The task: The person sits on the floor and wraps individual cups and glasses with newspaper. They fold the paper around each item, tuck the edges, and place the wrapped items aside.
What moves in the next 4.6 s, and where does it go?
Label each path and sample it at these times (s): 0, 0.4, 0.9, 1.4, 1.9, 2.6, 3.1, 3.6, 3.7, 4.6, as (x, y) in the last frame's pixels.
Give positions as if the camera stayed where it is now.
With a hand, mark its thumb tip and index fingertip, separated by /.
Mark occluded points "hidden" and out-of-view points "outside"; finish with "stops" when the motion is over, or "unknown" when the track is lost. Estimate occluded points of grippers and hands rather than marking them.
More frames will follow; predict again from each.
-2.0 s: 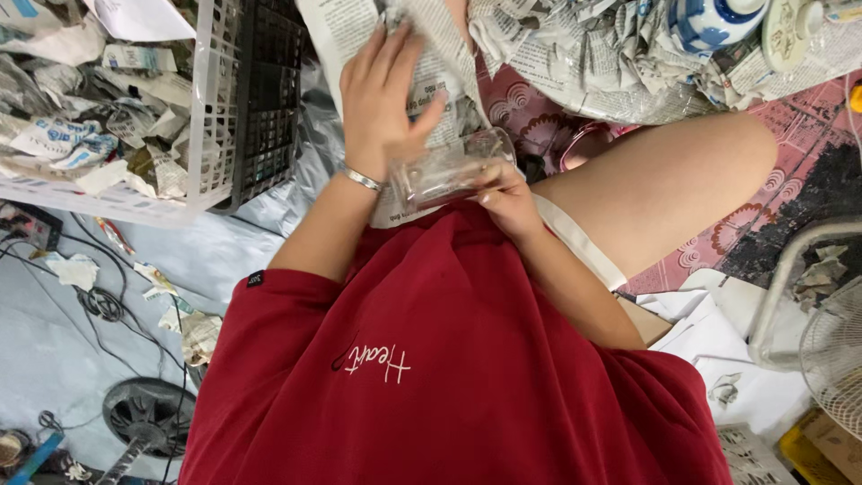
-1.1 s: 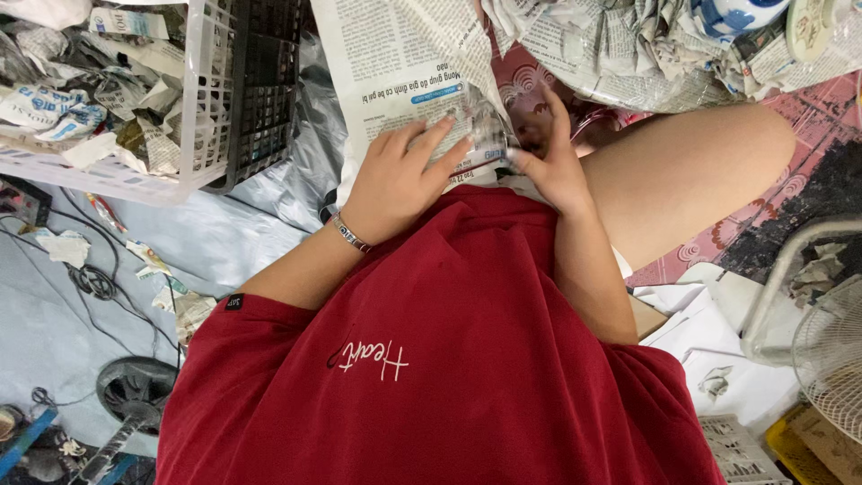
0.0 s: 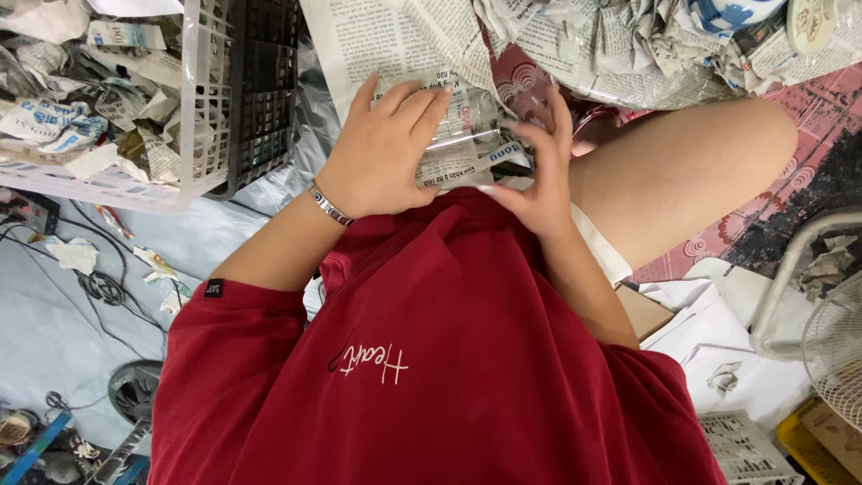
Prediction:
clear drinking glass: (455, 132) (453, 136) (447, 128) (437, 119) hidden hidden hidden hidden hidden hidden
newspaper sheet with blue headline: (404, 65) (407, 62) (410, 73) (405, 81) (406, 73) (421, 85) (438, 89) (444, 91) (446, 92) (461, 77)
left hand: (436, 190)/(445, 93) (438, 192)/(449, 94) (407, 171)/(435, 128) (396, 157)/(401, 126) (420, 161)/(404, 122) (434, 163)/(440, 104) (432, 163)/(437, 94) (437, 159)/(436, 91) (439, 152)/(435, 85) (431, 120)/(444, 35)
right hand: (483, 178)/(515, 123) (483, 175)/(484, 153) (485, 156)/(487, 143) (492, 147)/(494, 141) (491, 119)/(493, 120) (504, 134)/(505, 101) (522, 116)/(552, 92) (469, 163)/(471, 91) (468, 160)/(472, 84) (474, 126)/(491, 42)

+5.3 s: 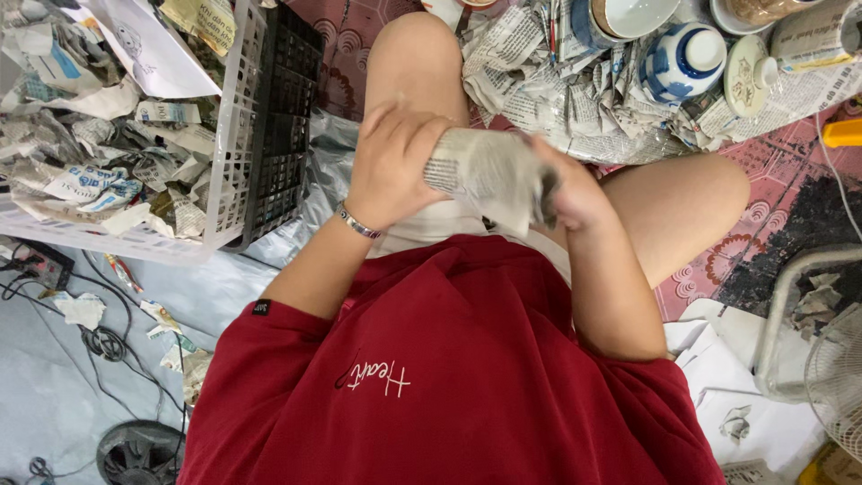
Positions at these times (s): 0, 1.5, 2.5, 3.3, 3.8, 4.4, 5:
newspaper sheet with blue headline: (474, 167) (523, 153) (520, 199) (518, 200) (524, 189) (523, 187) (520, 179)
left hand: (462, 178)/(448, 125) (501, 193)/(485, 147) (521, 229)/(516, 176) (511, 223)/(514, 177) (518, 216)/(517, 167) (519, 199)/(514, 153) (511, 190)/(514, 146)
right hand: (529, 144)/(509, 145) (516, 204)/(553, 170) (521, 229)/(547, 217) (507, 225)/(533, 218) (512, 203)/(546, 202) (562, 206)/(610, 145) (548, 182)/(558, 188)

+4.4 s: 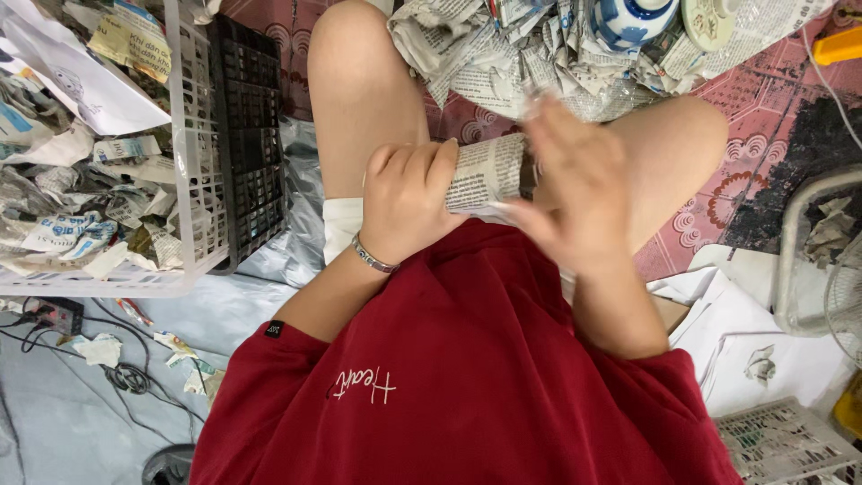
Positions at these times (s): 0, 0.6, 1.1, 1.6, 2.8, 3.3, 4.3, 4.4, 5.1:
clear drinking glass: hidden hidden hidden hidden (456, 216) (484, 227) hidden hidden hidden
newspaper sheet with blue headline: (471, 175) (467, 168) (468, 183) (454, 167) (456, 222) (477, 228) (473, 208) stops
left hand: (472, 188)/(453, 143) (462, 180)/(451, 136) (467, 196)/(456, 145) (449, 181)/(436, 135) (475, 228)/(456, 159) (463, 257)/(465, 188) (472, 197)/(470, 178) (467, 195)/(461, 169) (471, 203)/(502, 183)
right hand: (506, 189)/(538, 119) (495, 166)/(507, 169) (479, 210)/(485, 183) (508, 199)/(534, 159) (444, 217)/(450, 166) (511, 275)/(447, 180) (520, 169)/(481, 162) (515, 169)/(481, 163) (486, 180)/(492, 130)

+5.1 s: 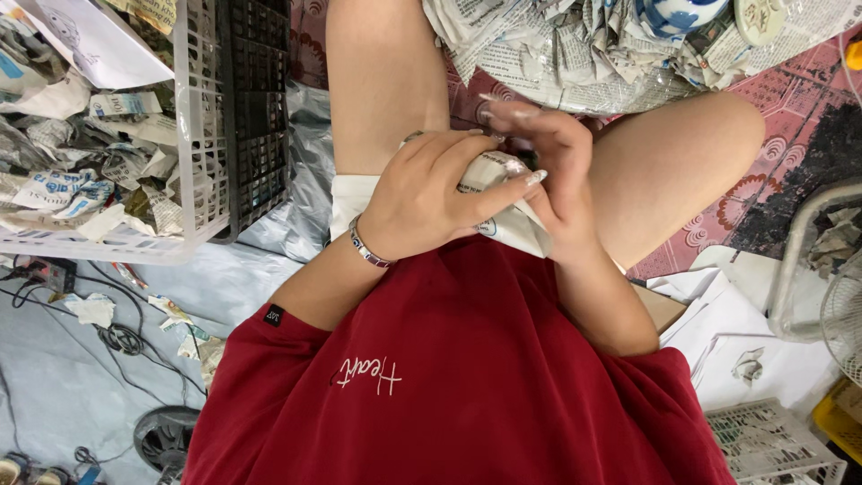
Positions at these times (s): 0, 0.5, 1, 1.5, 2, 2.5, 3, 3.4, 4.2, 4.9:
newspaper sheet with blue headline: (501, 202) (499, 195) (505, 175) (492, 190) (477, 233) (478, 261) (474, 258) (473, 191) (535, 147) (509, 158)
left hand: (493, 196)/(534, 179) (503, 228)/(506, 165) (503, 211)/(511, 148) (506, 220)/(473, 88) (498, 266)/(469, 76) (488, 287)/(528, 142) (482, 266)/(527, 162) (452, 105)/(522, 143) (520, 188)/(531, 169) (489, 194)/(478, 191)
right hand: (515, 175)/(527, 120) (486, 254)/(488, 235) (493, 208)/(492, 177) (508, 217)/(490, 156) (520, 234)/(481, 186) (524, 279)/(480, 222) (507, 246)/(478, 203) (551, 131)/(505, 108) (585, 125)/(549, 104) (549, 135)/(523, 131)

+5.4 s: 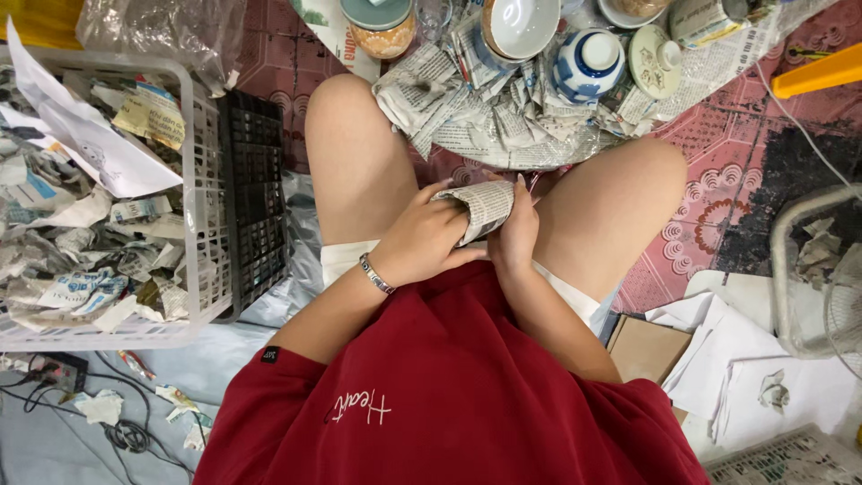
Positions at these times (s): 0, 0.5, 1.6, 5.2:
newspaper sheet with blue headline: (481, 209) (496, 205) (568, 65) outside
left hand: (483, 253)/(473, 218) (495, 231)/(470, 237) (541, 121)/(552, 35) outside
right hand: (521, 180)/(490, 173) (554, 188)/(526, 166) (610, 111)/(568, 76) (564, 89)/(559, 63)

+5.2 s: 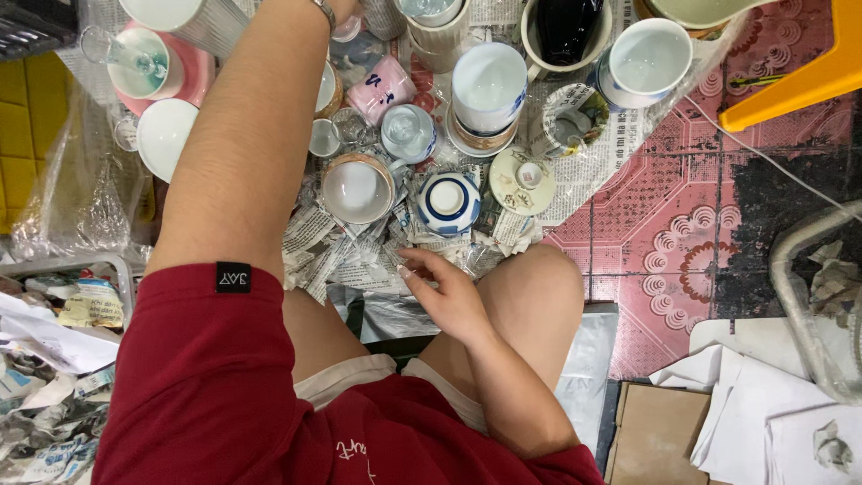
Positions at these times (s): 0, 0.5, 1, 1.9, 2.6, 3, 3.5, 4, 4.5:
crumpled torn newspaper piece: hidden hidden (289, 259) (284, 266) (384, 383) (341, 394) (294, 366) (375, 376) (363, 373)
right hand: (406, 276)/(402, 253) (405, 278)/(401, 254) (420, 279)/(418, 260) (384, 321)/(369, 308) (440, 339)/(427, 322) (394, 388)/(398, 350) (386, 397)/(383, 385) (445, 348)/(432, 348) (454, 330)/(445, 334)

